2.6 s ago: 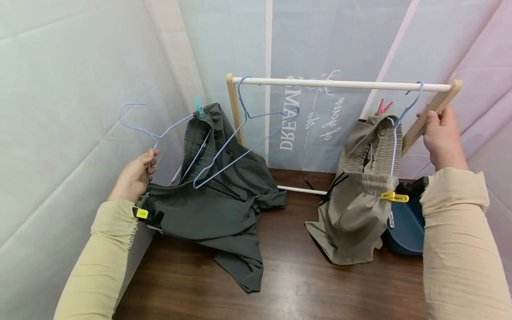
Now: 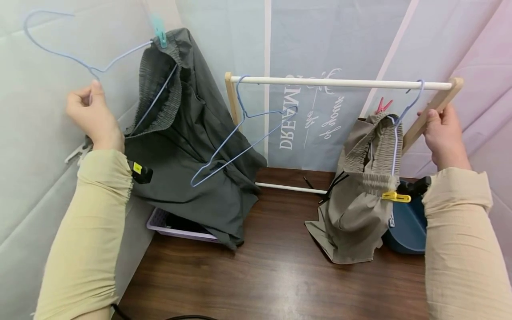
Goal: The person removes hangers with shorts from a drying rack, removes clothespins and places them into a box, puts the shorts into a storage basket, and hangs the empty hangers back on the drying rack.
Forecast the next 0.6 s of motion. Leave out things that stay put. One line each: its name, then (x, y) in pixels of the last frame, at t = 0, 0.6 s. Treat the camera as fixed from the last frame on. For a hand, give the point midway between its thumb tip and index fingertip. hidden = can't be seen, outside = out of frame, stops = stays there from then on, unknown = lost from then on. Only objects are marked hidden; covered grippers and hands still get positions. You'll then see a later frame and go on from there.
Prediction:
dark gray shorts: (192, 151) (183, 130)
light blue wire hanger: (114, 85) (105, 46)
teal clothespin: (160, 32) (164, 7)
white clothespin: (78, 155) (44, 126)
left hand: (94, 86) (76, 46)

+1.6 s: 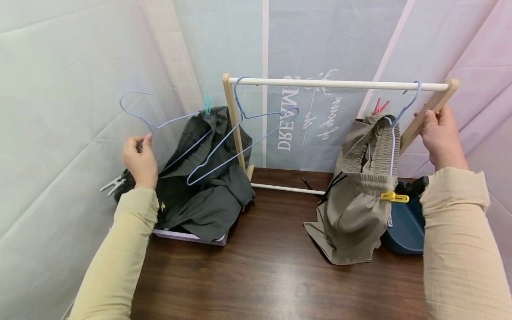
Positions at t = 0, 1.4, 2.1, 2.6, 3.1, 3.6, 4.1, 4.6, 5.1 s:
dark gray shorts: (204, 187) (208, 197) (207, 199) (205, 195) (205, 197) (205, 202) (207, 204) stops
light blue wire hanger: (162, 139) (167, 171) (166, 173) (160, 167) (159, 167) (168, 175) (184, 181) stops
teal clothespin: (208, 106) (201, 140) (201, 145) (192, 135) (195, 136) (212, 155) (233, 173) (235, 174) (236, 178)
white clothespin: (113, 185) (122, 223) (120, 228) (115, 224) (111, 223) (111, 218) (121, 207) stops
left hand: (149, 136) (159, 170) (157, 168) (151, 159) (150, 157) (162, 164) (182, 170) (185, 172) (186, 173)
right hand: (433, 101) (432, 101) (451, 96) unknown

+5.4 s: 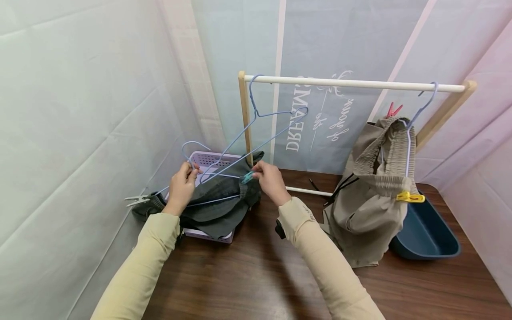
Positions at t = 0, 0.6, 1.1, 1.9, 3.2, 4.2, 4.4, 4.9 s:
teal clothespin: (248, 178) (250, 175) (251, 172) (255, 171) (253, 167) (252, 167) (255, 168) (257, 155)
left hand: (198, 169) (197, 168) (194, 170) (193, 169) (193, 168) (192, 169) (192, 168) (186, 169)
right hand: (255, 172) (260, 170) (261, 168) (263, 166) (263, 161) (259, 159) (260, 159) (264, 148)

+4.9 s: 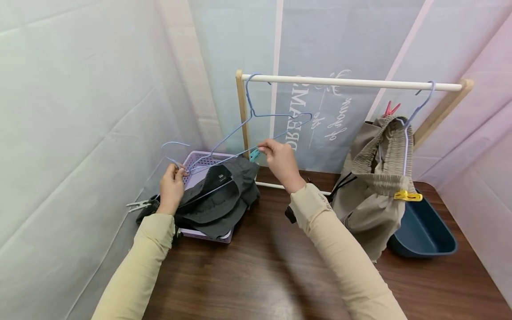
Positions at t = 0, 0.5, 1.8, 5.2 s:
dark gray shorts: (218, 199) (215, 196) (210, 187) (213, 191)
light blue wire hanger: (187, 176) (177, 173) (168, 167) (173, 169)
teal clothespin: (255, 154) (271, 147) (408, 68) hidden
white clothespin: (138, 205) (133, 212) hidden (133, 216)
left hand: (184, 168) (169, 166) (160, 160) (168, 162)
right hand: (262, 147) (280, 138) (441, 57) unknown

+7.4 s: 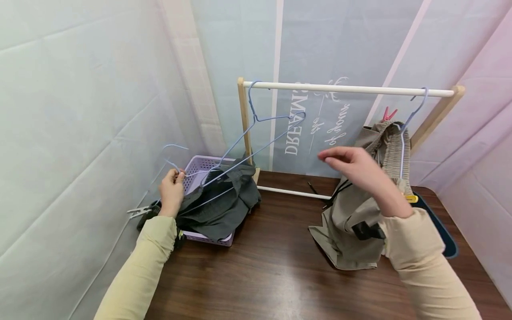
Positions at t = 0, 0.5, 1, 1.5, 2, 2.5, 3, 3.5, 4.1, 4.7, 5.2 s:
dark gray shorts: (218, 203) (219, 203) (219, 204) (219, 205) (213, 205) (210, 205) (211, 205) (209, 206) (208, 202) (201, 198) (203, 202)
light blue wire hanger: (186, 179) (195, 179) (195, 181) (194, 179) (196, 172) (202, 169) (202, 169) (201, 170) (195, 163) (183, 154) (202, 158)
white clothespin: (139, 212) (145, 203) (145, 203) (145, 203) (148, 190) (150, 180) (151, 179) (147, 185) (137, 180) (132, 172) (161, 171)
left hand: (184, 173) (195, 172) (195, 172) (195, 172) (187, 165) (137, 181) (150, 189) (152, 192) (140, 187) (134, 179) (157, 179)
right hand: (327, 157) (292, 183) (258, 177) (240, 178) (245, 175) (250, 172) (252, 172) (250, 172) (253, 174) (250, 178) (222, 179)

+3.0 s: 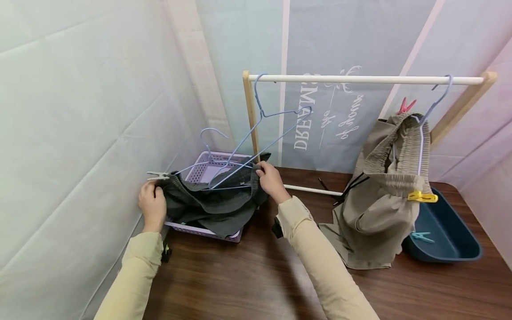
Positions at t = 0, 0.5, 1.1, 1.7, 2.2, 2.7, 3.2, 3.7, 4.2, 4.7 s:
dark gray shorts: (218, 203) (216, 203) (215, 199) (208, 195) (210, 199) (217, 208) (223, 213) (223, 210) (223, 203) (226, 199)
light blue wire hanger: (209, 166) (207, 167) (202, 160) (189, 151) (208, 154) (215, 158) (227, 162) (234, 156) (227, 156) (221, 160)
white clothespin: (158, 176) (155, 182) (144, 178) (139, 169) (167, 169) (185, 174) (200, 182) (207, 182) (216, 165) (251, 128)
left hand: (158, 186) (160, 189) (148, 184) (141, 177) (164, 177) (186, 186) (202, 195) (203, 194) (196, 190) (192, 187)
right hand: (259, 168) (257, 168) (261, 170) (258, 175) (228, 176) (201, 179) (200, 182) (209, 177) (226, 156) (265, 120)

